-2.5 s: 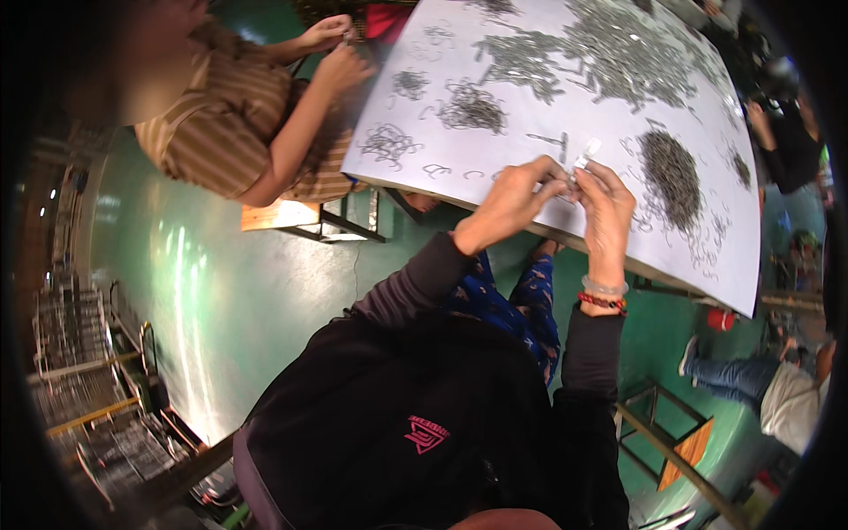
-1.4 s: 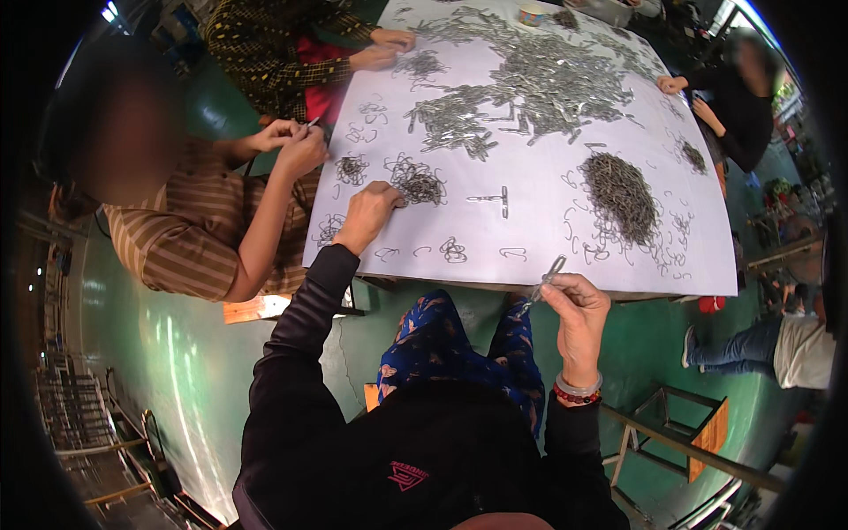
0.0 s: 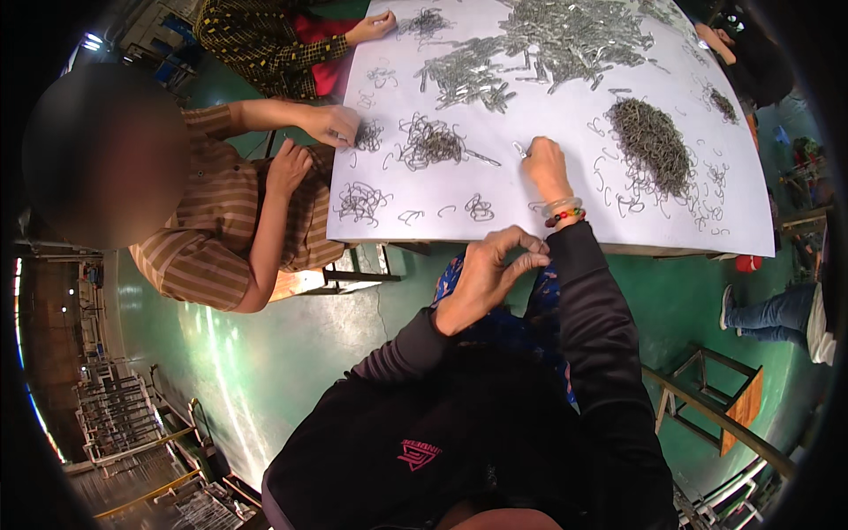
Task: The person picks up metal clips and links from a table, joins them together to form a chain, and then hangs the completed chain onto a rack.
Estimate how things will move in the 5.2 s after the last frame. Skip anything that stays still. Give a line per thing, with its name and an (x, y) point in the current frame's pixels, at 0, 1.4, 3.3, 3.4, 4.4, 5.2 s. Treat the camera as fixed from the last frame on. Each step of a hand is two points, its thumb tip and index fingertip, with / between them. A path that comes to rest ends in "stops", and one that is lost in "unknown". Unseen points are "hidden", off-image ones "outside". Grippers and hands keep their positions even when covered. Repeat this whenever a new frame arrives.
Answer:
metal chain of links and hooks: (545, 252) (540, 268) (541, 234) (552, 231) (538, 249) (543, 251)
flat slotted metal link: (521, 150) (545, 251) hidden hidden hidden hidden
flat slotted metal link: (484, 158) (484, 158) (541, 210) (558, 208) (550, 220) (558, 227)
left hand: (543, 257)/(532, 254) (405, 160)/(399, 160) (538, 249)/(533, 245) (540, 253)/(536, 248) (404, 164)/(403, 159) (414, 138)/(405, 135)
right hand: (527, 155)/(532, 151) (555, 250)/(563, 242) (551, 222)/(558, 206) (558, 219)/(565, 206) (543, 234)/(544, 223) (543, 249)/(548, 238)

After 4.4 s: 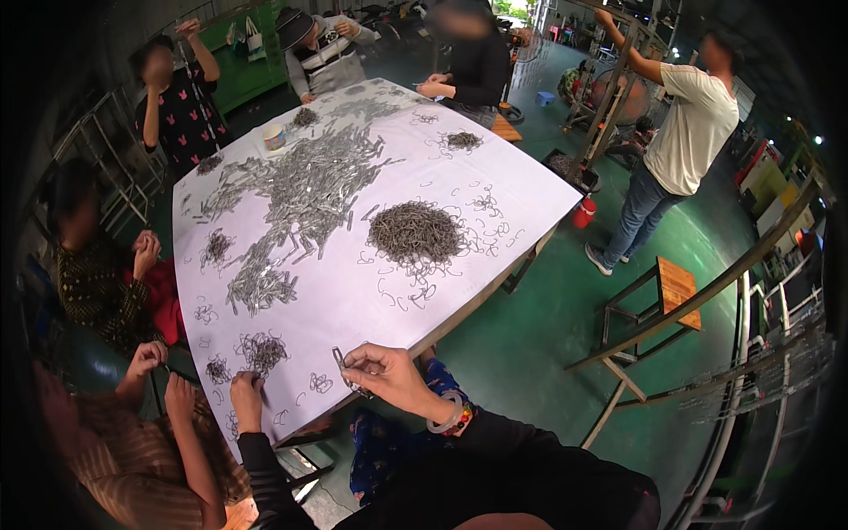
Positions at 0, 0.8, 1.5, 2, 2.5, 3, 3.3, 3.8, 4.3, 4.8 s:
metal chain of links and hooks: (354, 384) (354, 384) (373, 396) (380, 390) (389, 385) (392, 381) (410, 376) (411, 392) (397, 392) (391, 398)
left hand: (258, 380)/(255, 375) (254, 355)/(247, 356) (312, 355)/(314, 356) (376, 391)/(368, 391) (387, 386)/(380, 386) (387, 383)/(382, 383) (393, 380)/(392, 377) (413, 397)/(403, 396) (399, 394)/(390, 393) (390, 401)/(384, 401)
right hand: (348, 373)/(346, 366) (352, 383)/(351, 374) (380, 405)/(373, 392) (388, 400)/(381, 382) (396, 397)/(391, 379) (400, 393)/(396, 377) (412, 390)/(406, 379) (299, 312)/(292, 284) (334, 318)/(328, 312) (335, 314)/(335, 313)

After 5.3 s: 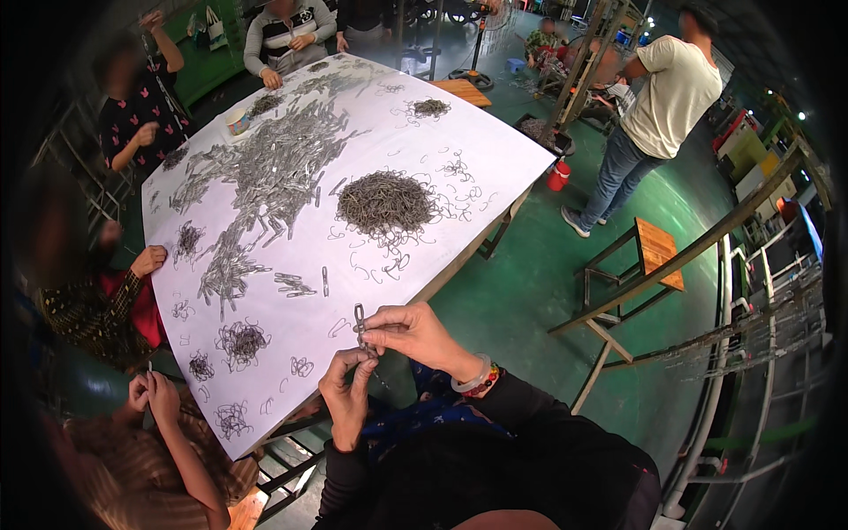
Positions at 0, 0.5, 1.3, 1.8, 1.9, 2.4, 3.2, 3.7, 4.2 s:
metal chain of links and hooks: (364, 347) (370, 349) (384, 361) (379, 354) (378, 354) (372, 355) (369, 361) (362, 348) (377, 339)
flat slotted metal link: (359, 322) (363, 322) (388, 336) (373, 340) (373, 342) (373, 338) hidden hidden hidden
flat slotted metal link: (325, 280) (325, 280) (325, 280) (325, 280) (325, 280) (325, 280) (327, 287) (346, 310) (378, 307)
left hand: (370, 359)/(366, 359) (372, 356)/(366, 358) (263, 358)/(260, 361) (229, 338)/(226, 336) (255, 334)/(253, 331) (361, 339)/(358, 334) (362, 361)/(360, 361) (355, 351)/(354, 351) (376, 352)/(368, 349)
right hand: (367, 338)/(360, 331) (372, 339)/(367, 327) (392, 349)/(389, 334) (382, 354)/(378, 341) (382, 358)/(378, 346) (380, 348)/(377, 335) (336, 282)/(333, 282) (351, 323)/(349, 310) (377, 328)/(377, 313)

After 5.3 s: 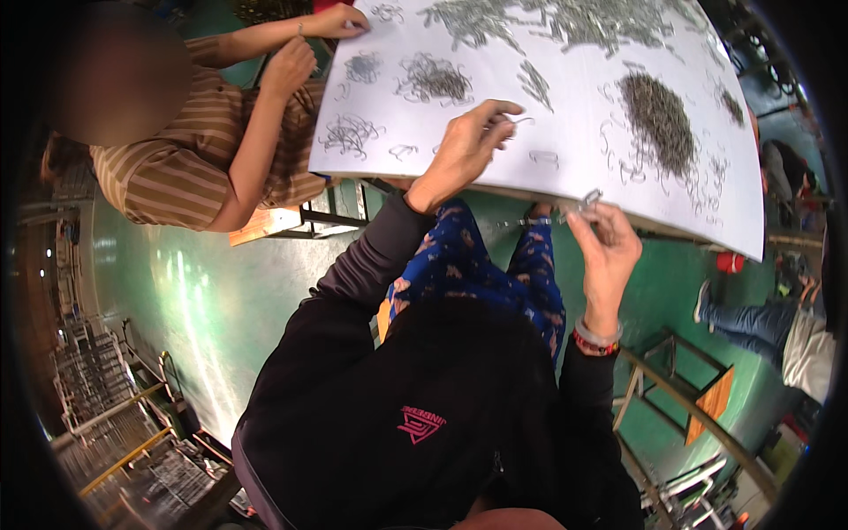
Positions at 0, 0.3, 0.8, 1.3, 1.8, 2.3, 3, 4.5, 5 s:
metal chain of links and hooks: (556, 217) (568, 212) (585, 219) (572, 214) (574, 225) (608, 220) (595, 201) (702, 310) (717, 451)
flat slotted metal link: hidden hidden hidden hidden hidden (633, 195) (618, 183) (732, 282) hidden
curved wire hook: (522, 121) (575, 202) (589, 207) hidden hidden hidden hidden hidden hidden
left hand: (511, 128)/(515, 118) (562, 208)/(563, 203) (578, 218)/(578, 209) (561, 215)/(568, 212) (569, 222)/(568, 216) (592, 224)/(591, 215) (448, 102)/(440, 102) (731, 295)/(738, 288) (695, 319)/(705, 317)
right hand: (570, 214)/(582, 206) (561, 222)/(569, 217) (571, 229)/(583, 223) (582, 154)/(575, 146) (553, 103)/(551, 99) (615, 206)/(628, 192) (593, 204)/(606, 190) (712, 279)/(737, 286) (751, 482)/(759, 476)

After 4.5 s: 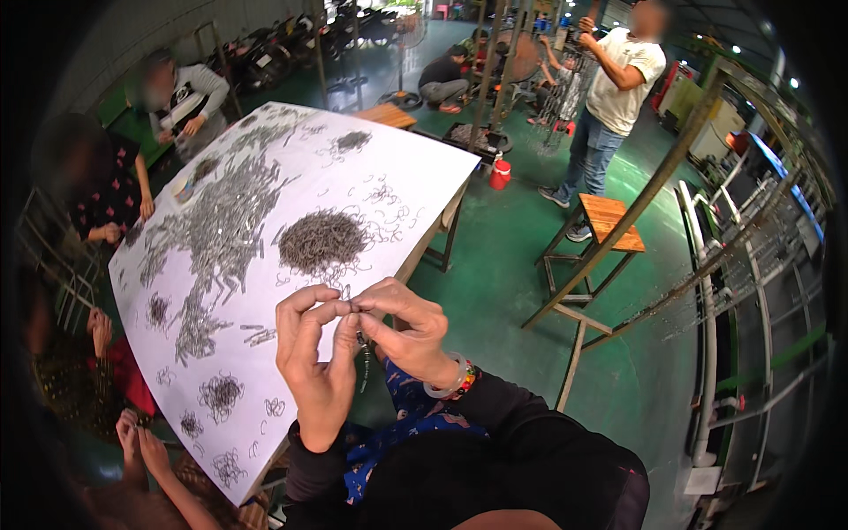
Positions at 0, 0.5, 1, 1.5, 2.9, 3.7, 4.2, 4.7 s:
metal chain of links and hooks: (362, 342) (566, 293) (742, 237) hidden hidden hidden hidden hidden
short metal link chain: hidden hidden hidden hidden hidden (262, 321) (260, 319) (280, 330)
left hand: (352, 315)/(345, 309) (425, 310)/(429, 297) (368, 353)/(371, 348) (366, 357)/(371, 350) (244, 350)/(241, 353) (219, 374)/(216, 374) (226, 375)/(224, 374) (230, 373)/(226, 371)
right hand: (359, 314)/(360, 297) (627, 222)/(626, 207) (779, 188)/(780, 183) unknown

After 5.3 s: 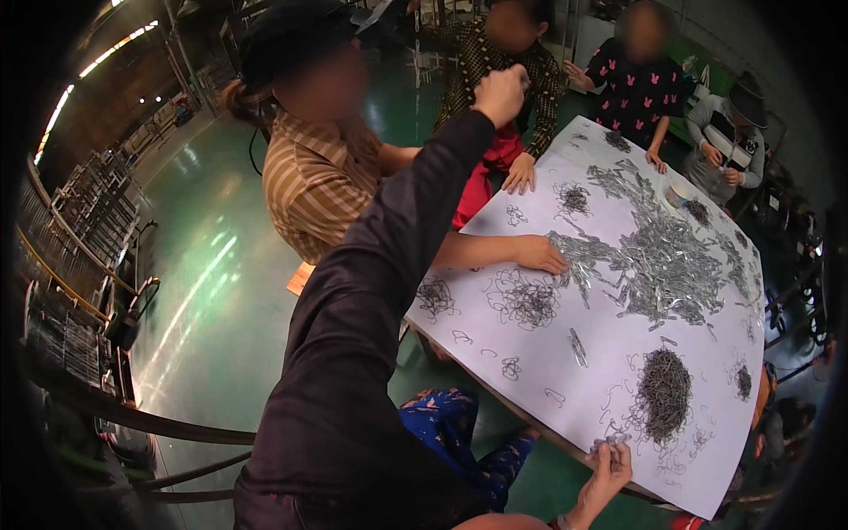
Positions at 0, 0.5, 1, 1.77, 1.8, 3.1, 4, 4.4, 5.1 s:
short metal link chain: (611, 441) (577, 467) (576, 461) (574, 461) (574, 461) (580, 448) (576, 443) (572, 424) (591, 401)
left hand: (526, 84)/(521, 82) (462, 36)/(451, 20) (453, 33)/(433, 28) (474, 45)/(463, 29) (474, 45)/(465, 30) (578, 447)/(579, 442) (570, 439)/(567, 435) (565, 427)/(563, 421) (573, 414)/(571, 405)
right hand: (605, 446)/(608, 443) (565, 471)/(571, 465) (561, 465)/(567, 461) (563, 464)/(564, 464) (563, 464)/(563, 466) (562, 459)/(577, 453) (555, 448)/(563, 442) (602, 389)/(601, 383) (602, 398)/(607, 392)

